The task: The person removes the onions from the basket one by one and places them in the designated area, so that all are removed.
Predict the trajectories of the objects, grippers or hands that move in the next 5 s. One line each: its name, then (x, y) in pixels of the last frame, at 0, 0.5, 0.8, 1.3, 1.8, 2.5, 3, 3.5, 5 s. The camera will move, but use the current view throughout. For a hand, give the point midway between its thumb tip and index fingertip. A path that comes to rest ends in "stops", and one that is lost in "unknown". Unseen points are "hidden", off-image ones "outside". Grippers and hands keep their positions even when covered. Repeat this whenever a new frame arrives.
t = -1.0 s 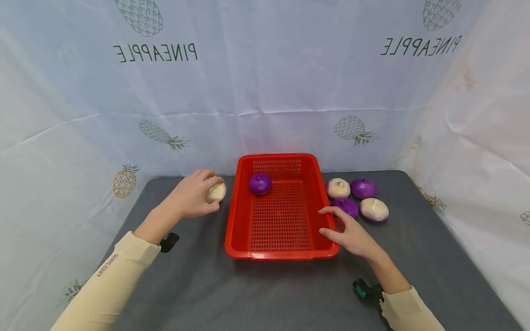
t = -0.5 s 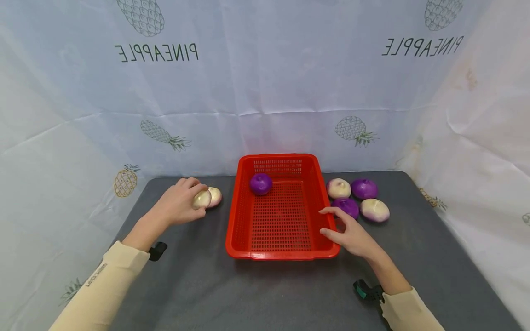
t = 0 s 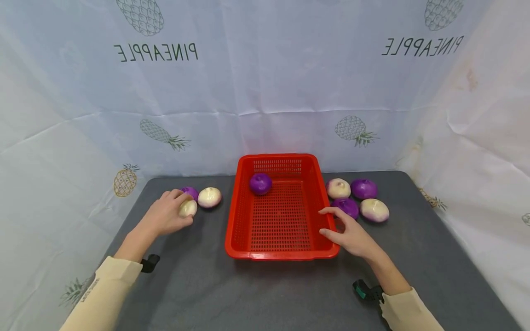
white onion: (185, 208) (182, 215) stops
left hand: (189, 210) (186, 217) (185, 218) (185, 218) (185, 217) (194, 200) (224, 178) (250, 160) (269, 180)

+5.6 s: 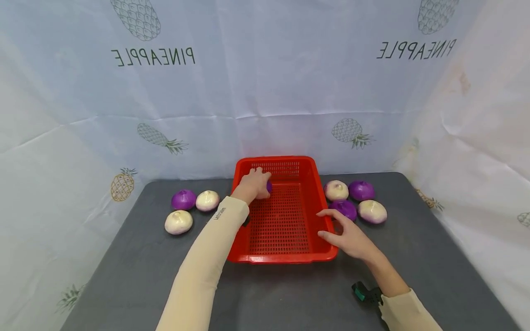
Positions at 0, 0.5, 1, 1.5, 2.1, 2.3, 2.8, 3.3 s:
purple onion: (263, 186) (261, 185) (260, 188) (249, 190) (225, 195) (218, 197) (211, 209) (206, 219)
left hand: (269, 184) (268, 184) (268, 190) (253, 194) (228, 197) (220, 200) (213, 212) (210, 222)

